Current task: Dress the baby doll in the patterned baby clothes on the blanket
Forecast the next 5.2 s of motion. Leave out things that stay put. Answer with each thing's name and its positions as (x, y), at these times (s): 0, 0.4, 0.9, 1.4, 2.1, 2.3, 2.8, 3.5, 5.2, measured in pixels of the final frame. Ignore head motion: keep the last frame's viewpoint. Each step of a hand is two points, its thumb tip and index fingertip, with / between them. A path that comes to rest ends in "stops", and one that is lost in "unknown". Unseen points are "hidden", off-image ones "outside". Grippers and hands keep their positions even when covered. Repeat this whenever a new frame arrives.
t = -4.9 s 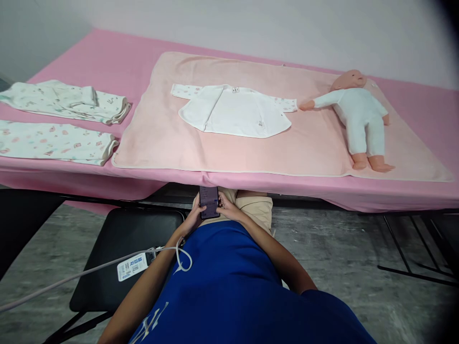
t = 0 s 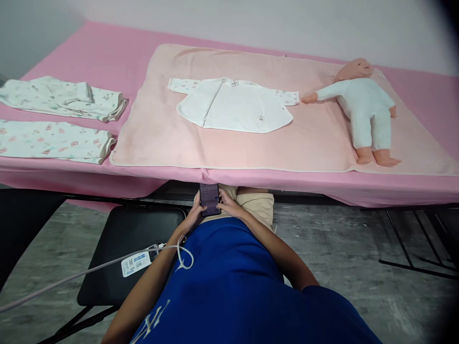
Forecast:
left hand: (208, 206)/(204, 187) (208, 203)/(204, 187) (204, 206)/(204, 187) (201, 204)/(204, 187) (202, 202)/(204, 186) (202, 202)/(204, 186) (203, 200)/(205, 187) (198, 203)/(201, 191) (200, 192)/(205, 186)
right hand: (216, 206)/(212, 191) (216, 206)/(212, 191) (209, 207)/(213, 192) (215, 203)/(212, 193) (216, 204)/(211, 191) (216, 203)/(211, 191) (216, 195)/(213, 192) (212, 186)/(210, 192) (207, 191)/(207, 186)

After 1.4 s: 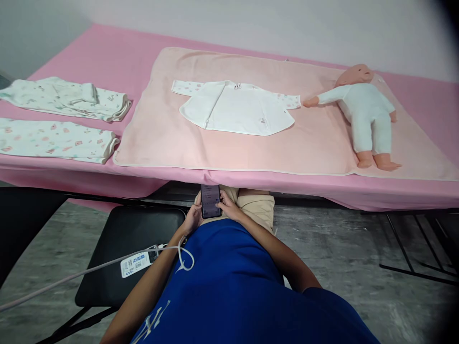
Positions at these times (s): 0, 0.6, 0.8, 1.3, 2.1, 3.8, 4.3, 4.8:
left hand: (203, 205)/(206, 188) (204, 203)/(206, 187) (203, 202)/(206, 187) (205, 201)/(206, 188) (199, 204)/(203, 192) (201, 193)/(207, 187) stops
right hand: (216, 204)/(213, 194) (217, 205)/(212, 192) (217, 204)/(212, 192) (218, 196)/(215, 193) (214, 187)/(211, 192) (209, 192)/(208, 187) unknown

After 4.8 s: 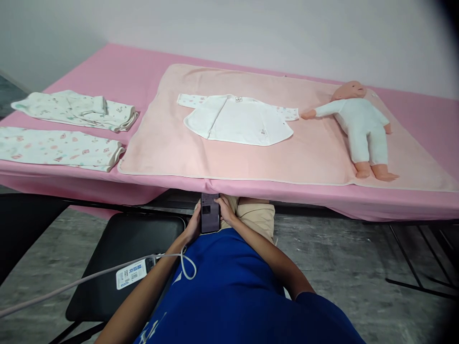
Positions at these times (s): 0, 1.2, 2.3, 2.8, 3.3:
black smartphone: (210, 213) (210, 213) (208, 214) (179, 206) (170, 208)
left hand: (201, 202)/(212, 200) (202, 202)/(210, 199) (202, 202)/(214, 200) (170, 199)/(187, 198) (166, 205)/(171, 196)

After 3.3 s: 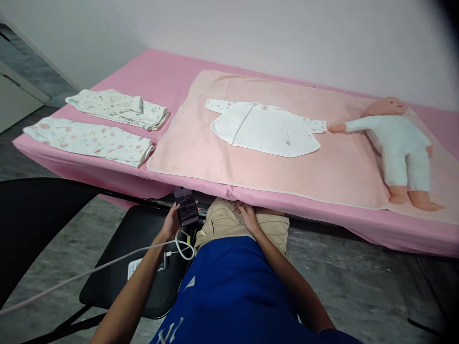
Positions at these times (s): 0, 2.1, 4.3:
black smartphone: (186, 207) (217, 213) (221, 214)
left hand: (184, 204)/(188, 195) (212, 214)/(219, 200) (217, 229)/(219, 200)
right hand: (238, 203)/(234, 207) (224, 205)/(221, 203) (228, 204)/(224, 200)

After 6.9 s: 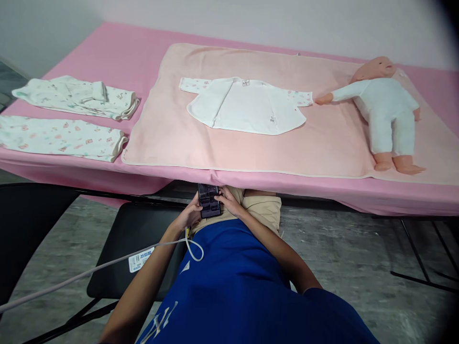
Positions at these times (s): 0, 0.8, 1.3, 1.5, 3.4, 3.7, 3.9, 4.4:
left hand: (204, 208)/(209, 185) (203, 207)/(209, 184) (203, 207)/(210, 184) (203, 207)/(210, 184) (205, 186)/(207, 179) (206, 187)/(206, 179) (206, 198)/(205, 178) (208, 198)/(202, 182)

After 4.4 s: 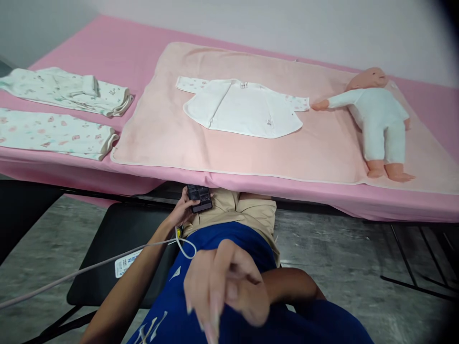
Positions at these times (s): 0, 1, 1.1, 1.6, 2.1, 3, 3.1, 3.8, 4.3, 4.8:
right hand: (199, 300)/(192, 290) (200, 225)/(207, 189) (200, 225)/(207, 189) (199, 226)/(208, 188) (197, 223)/(207, 188) (198, 191)/(202, 189) (198, 190)/(202, 189) (208, 194)/(204, 191) (202, 209)/(207, 186) (200, 210)/(207, 185)

